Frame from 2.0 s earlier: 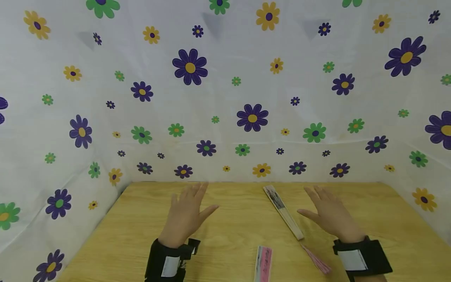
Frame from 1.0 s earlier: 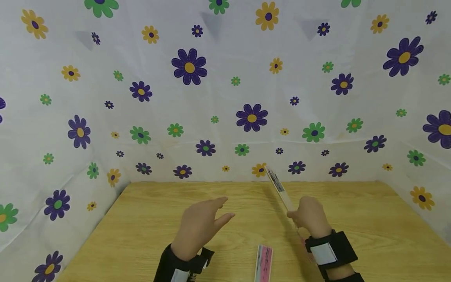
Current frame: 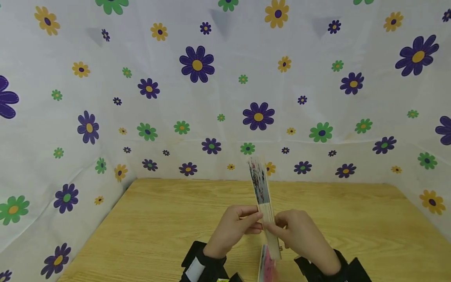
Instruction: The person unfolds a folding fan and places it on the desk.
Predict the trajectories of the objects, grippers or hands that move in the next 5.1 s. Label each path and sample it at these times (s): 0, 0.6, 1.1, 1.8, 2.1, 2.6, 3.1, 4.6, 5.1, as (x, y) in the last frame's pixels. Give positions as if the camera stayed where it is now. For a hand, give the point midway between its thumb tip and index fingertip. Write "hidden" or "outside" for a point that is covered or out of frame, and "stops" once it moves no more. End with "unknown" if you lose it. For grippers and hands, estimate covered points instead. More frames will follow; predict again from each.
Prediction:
bird and blossom folding fan: (265, 206) (264, 205) (264, 203) (265, 202) (265, 200) (265, 198) (272, 206) (282, 211) (289, 210)
left hand: (254, 208) (252, 207) (251, 208) (249, 208) (246, 208) (244, 208) (250, 222) (246, 232) (253, 231)
right hand: (258, 226) (259, 222) (261, 221) (263, 219) (265, 218) (268, 216) (279, 225) (289, 235) (297, 233)

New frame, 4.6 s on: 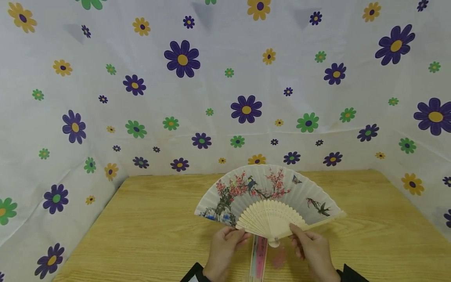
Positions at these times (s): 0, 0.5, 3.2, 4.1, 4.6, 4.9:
bird and blossom folding fan: (270, 201) (276, 200) (326, 203) stops
pink and white folding fan: (257, 267) (257, 267) (257, 247) (266, 249) (263, 247) (260, 246)
left hand: (237, 223) (244, 222) (249, 266) (252, 270) (247, 265) (244, 265)
right hand: (277, 224) (285, 221) (252, 241) (261, 256) (265, 252) (269, 251)

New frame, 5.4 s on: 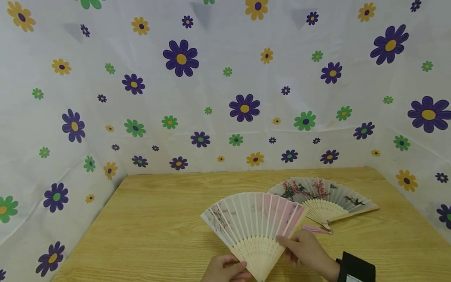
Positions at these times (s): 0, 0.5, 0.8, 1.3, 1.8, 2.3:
pink and white folding fan: (256, 236) (254, 230) (253, 225) (251, 219) (245, 215) (234, 210)
left hand: (240, 257) (236, 250) (234, 246) (231, 243) (223, 240) (213, 232)
right hand: (271, 240) (272, 237) (273, 234) (272, 234) (266, 234) (255, 226)

